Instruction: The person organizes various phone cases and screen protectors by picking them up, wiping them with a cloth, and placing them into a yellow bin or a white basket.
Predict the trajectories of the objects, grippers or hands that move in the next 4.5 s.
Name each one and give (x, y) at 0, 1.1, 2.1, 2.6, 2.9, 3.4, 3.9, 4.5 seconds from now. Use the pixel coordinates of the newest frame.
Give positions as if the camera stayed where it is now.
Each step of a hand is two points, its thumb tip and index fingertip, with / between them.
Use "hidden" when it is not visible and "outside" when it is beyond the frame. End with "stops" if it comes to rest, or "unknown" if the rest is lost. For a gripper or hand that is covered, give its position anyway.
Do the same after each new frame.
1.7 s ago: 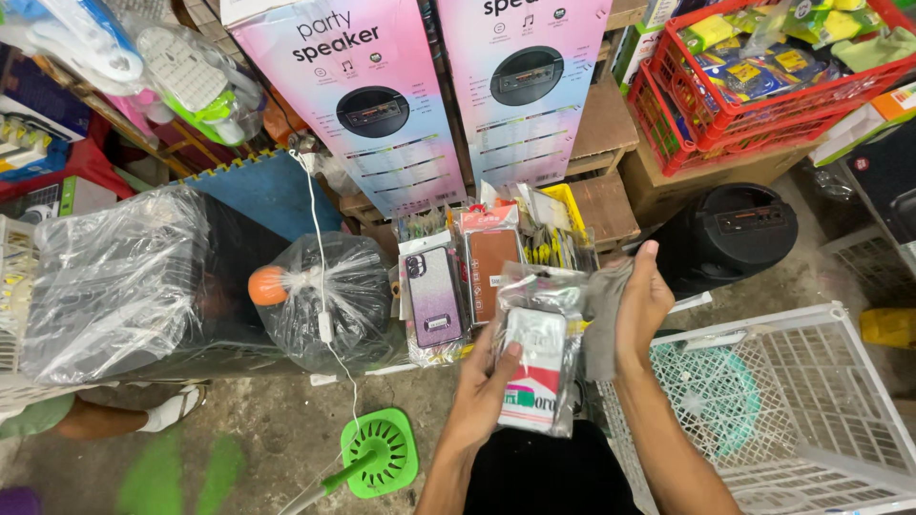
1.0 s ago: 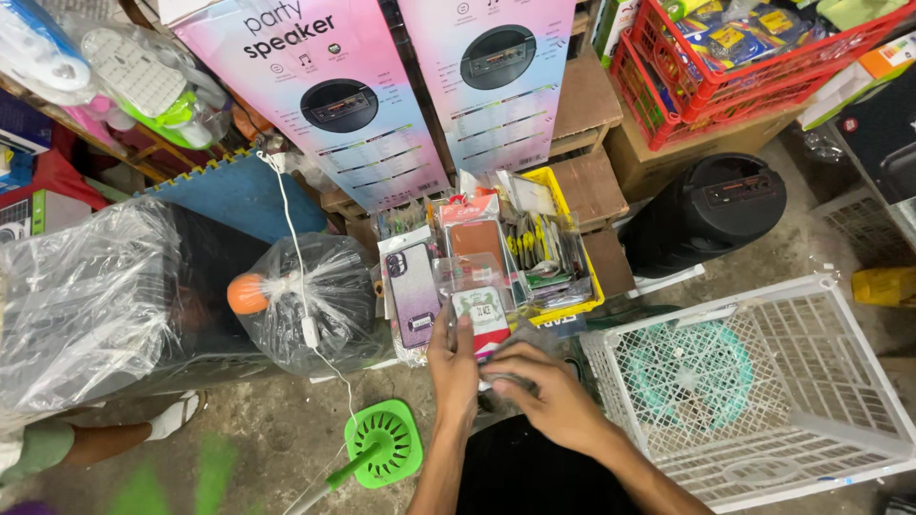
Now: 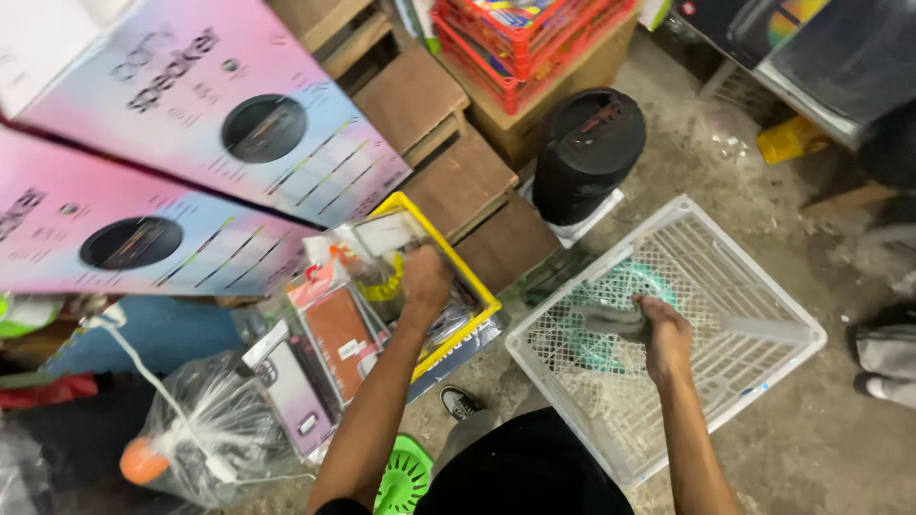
grey cleaning cloth: (620, 322) (619, 286) (519, 406) (446, 360) (390, 370) (400, 358) (344, 485) (302, 401)
packaged navy phone case labeled J1: hidden hidden (442, 354) (354, 390) (345, 406) (336, 415) (328, 423) (363, 455)
left hand: (441, 268)/(435, 258) (464, 269)/(450, 234) (453, 368)/(458, 343) (362, 396)/(366, 374) (342, 412)/(348, 385) (303, 423)/(327, 392) (281, 433)/(328, 399) (311, 434)/(355, 377)
right hand: (649, 300)/(637, 299) (607, 276)/(613, 281) (507, 378)/(499, 368) (453, 380)/(447, 351) (397, 354)/(400, 342) (396, 325)/(404, 336) (357, 511)/(335, 499) (327, 466)/(302, 410)

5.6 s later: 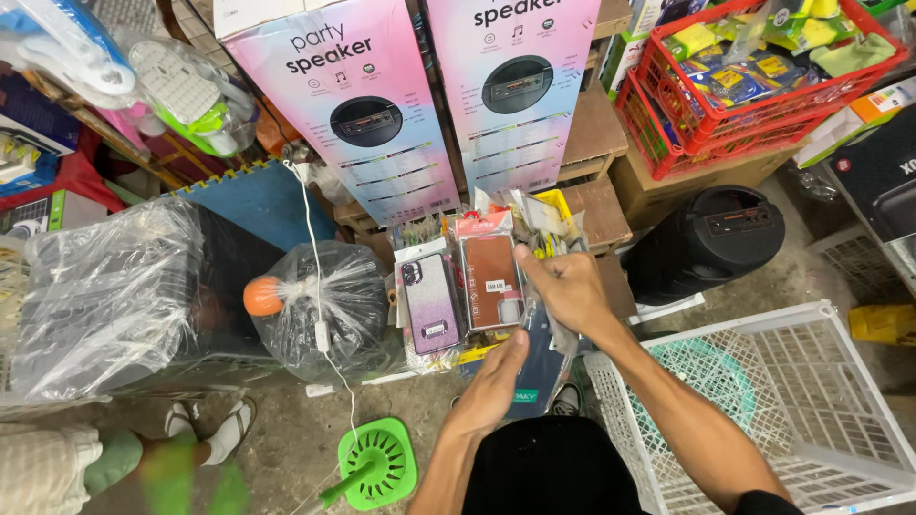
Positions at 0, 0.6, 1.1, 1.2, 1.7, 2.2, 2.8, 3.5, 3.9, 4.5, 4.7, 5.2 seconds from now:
grey cleaning cloth: (555, 312) (578, 279) (563, 308) (531, 316) (529, 307) (599, 306) (508, 289) (483, 387) (506, 378) (537, 266) (536, 287) (546, 336)
packaged navy phone case labeled J1: (532, 365) (539, 357) (517, 356) (513, 370) (523, 377) (529, 367) (512, 374) (464, 314) (478, 315) (519, 366) (512, 373) (515, 386)
left hand: (521, 334)/(538, 326) (520, 342)/(539, 319) (495, 336)/(517, 321) (497, 340)/(520, 326) (510, 354)/(527, 334) (500, 342)/(512, 318) (501, 331)/(513, 300) (421, 308)/(464, 292) (436, 323)/(469, 298) (501, 345)/(507, 297) (500, 353)/(515, 313) (500, 345)/(537, 335)
right hand: (519, 256)/(552, 298) (587, 230)/(567, 240) (572, 293)/(571, 296) (536, 320)/(537, 304) (518, 287)/(530, 271) (595, 250)/(574, 259) (522, 331)/(526, 267) (491, 401)/(489, 396) (499, 351)/(505, 334) (525, 291)/(538, 236) (553, 285)/(553, 234) (508, 316)/(522, 294)

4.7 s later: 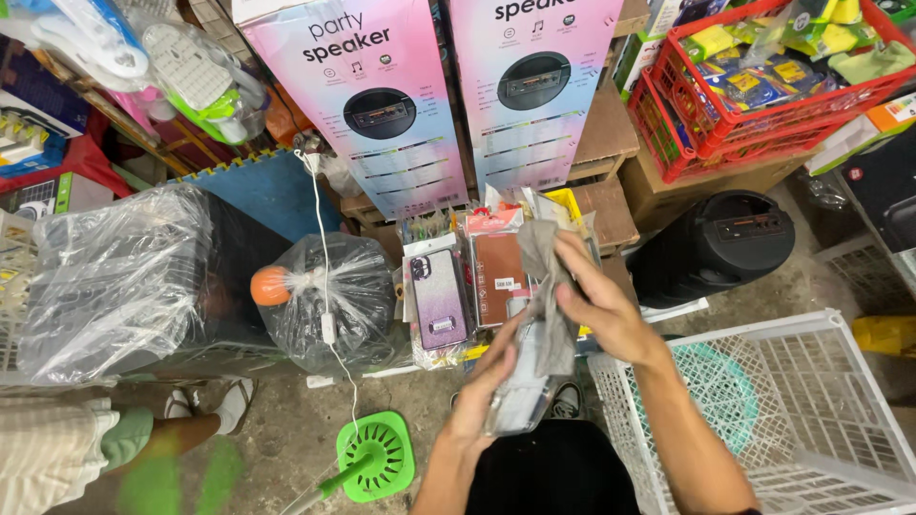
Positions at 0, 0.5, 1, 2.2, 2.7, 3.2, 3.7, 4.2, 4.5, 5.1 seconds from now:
grey cleaning cloth: (550, 286) (559, 336) (568, 276) (559, 269) (520, 300) (478, 334) (497, 308) (593, 331) (617, 351) hidden
packaged navy phone case labeled J1: (524, 372) (526, 385) (532, 379) (550, 369) (519, 344) (474, 334) (507, 378) (530, 354) (574, 331) (618, 251)
left hand: (513, 352)/(527, 312) (512, 344)/(549, 335) (507, 344)/(533, 317) (544, 368)/(529, 325) (513, 335)/(484, 299) (437, 326)/(474, 302) (461, 341)/(497, 311) (532, 337)/(500, 313) (564, 322)/(532, 290) (458, 318)/(444, 295)
right hand: (568, 285)/(568, 234) (522, 314)/(536, 293) (646, 217)/(581, 235) (560, 277)/(560, 251) (548, 330)/(531, 304) (491, 376)/(483, 337) (499, 347)/(500, 302) (601, 322)/(601, 308) (596, 354)/(600, 318) (616, 272)/(628, 242)

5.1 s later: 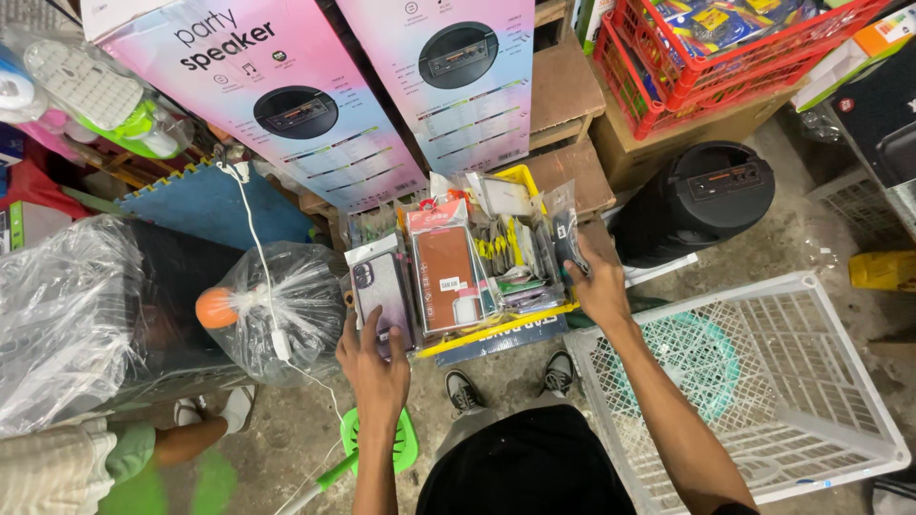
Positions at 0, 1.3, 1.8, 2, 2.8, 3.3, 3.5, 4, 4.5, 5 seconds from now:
grey cleaning cloth: hidden (602, 269) (518, 322) (514, 320) (442, 324) (422, 311) (427, 355) (415, 352) (408, 356) (366, 410)
packaged navy phone case labeled J1: (567, 240) (551, 256) stops
packaged purple glitter phone case: (381, 299) (378, 297) (378, 296) (378, 294) (375, 341) (390, 367) (383, 360) (376, 352) (363, 360) (378, 361)
left hand: (393, 332)/(378, 309) (408, 331)/(385, 304) (407, 318)/(376, 303) (409, 318)/(370, 300) (373, 373)/(368, 318) (388, 395)/(398, 362) (382, 380)/(384, 350) (367, 372)/(374, 343) (349, 373)/(359, 347) (312, 345)/(387, 351)
right hand: (566, 263)/(575, 231) (607, 272)/(625, 256) (543, 310)/(531, 306) (518, 322)/(519, 318) (465, 289)/(455, 290) (414, 354)/(426, 320) (432, 358)/(447, 312) (463, 365)/(438, 363) (419, 372)/(411, 350) (338, 470)/(355, 461)

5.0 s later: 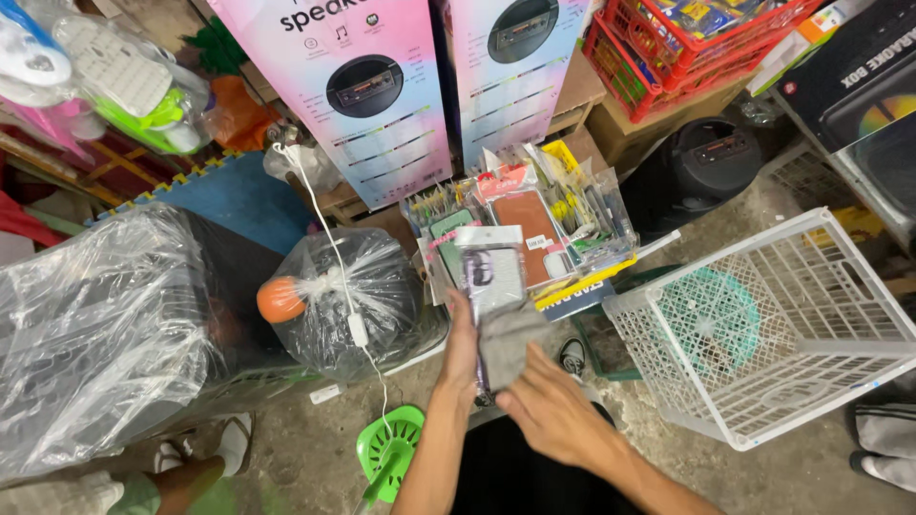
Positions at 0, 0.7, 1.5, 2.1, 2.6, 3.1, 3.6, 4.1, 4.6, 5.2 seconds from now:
grey cleaning cloth: (512, 343) (572, 265) (599, 311) (604, 229) (591, 234) (579, 239) (569, 265) (565, 285) (581, 315) (602, 274)
packaged purple glitter phone case: (494, 308) (544, 325) (557, 279) (589, 315) (589, 295) (567, 306) (541, 293) (541, 289) (521, 276) (562, 285)
left hand: (444, 290)/(510, 292) (525, 294)/(517, 291) (523, 271)/(537, 247) (560, 281)/(559, 265) (583, 276)/(560, 251) (523, 288)/(553, 275) (509, 278)/(535, 261) (507, 268)/(540, 252) (486, 267)/(505, 246) (528, 289)/(560, 268)
right hand: (500, 402)/(508, 395) (569, 304)/(569, 314) (608, 361)/(611, 361) (597, 289)/(593, 280) (626, 247)/(590, 255) (568, 298)/(572, 303) (569, 318)/(563, 317) (577, 344)/(581, 347) (600, 385)/(608, 387) (601, 333)/(581, 321)

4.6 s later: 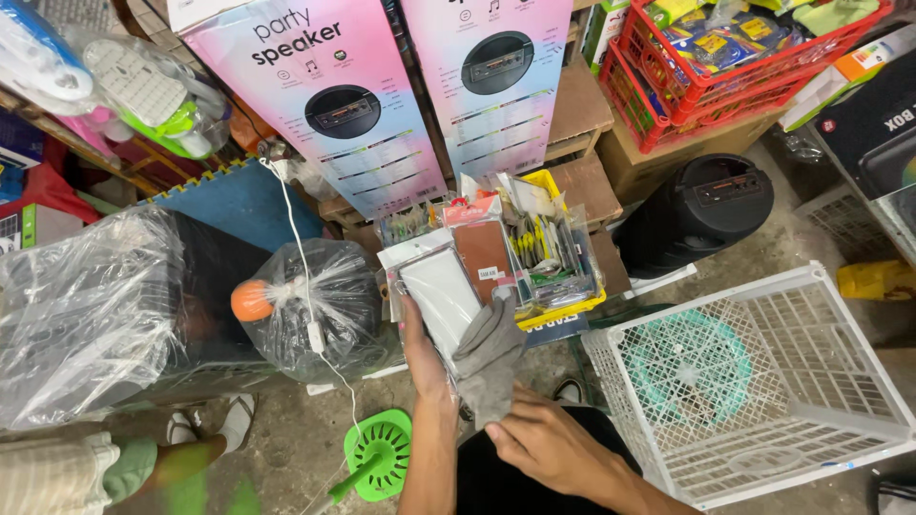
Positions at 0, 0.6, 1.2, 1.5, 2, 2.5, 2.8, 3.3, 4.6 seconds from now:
grey cleaning cloth: (491, 358) (504, 322) (512, 290) (496, 316) (482, 369) (534, 350) (644, 332) (738, 399) (675, 385)
packaged purple glitter phone case: (444, 312) (485, 325) (493, 356) (473, 352) (432, 328) (523, 331) (622, 382) (700, 363) (650, 382)
left hand: (407, 300)/(435, 280) (449, 325)/(489, 307) (453, 332)/(478, 295) (435, 330)/(463, 296) (391, 318)/(426, 289) (492, 313)/(533, 308) (620, 335)/(613, 306) (735, 361)/(675, 302) (642, 367)/(605, 319)
right hand: (492, 431)/(505, 433) (491, 382)/(478, 367) (497, 338)/(502, 340) (489, 372)/(496, 378) (481, 426)/(483, 418) (522, 401)/(530, 406) (650, 370)/(634, 375) (725, 407)/(729, 394) (669, 395)/(658, 391)

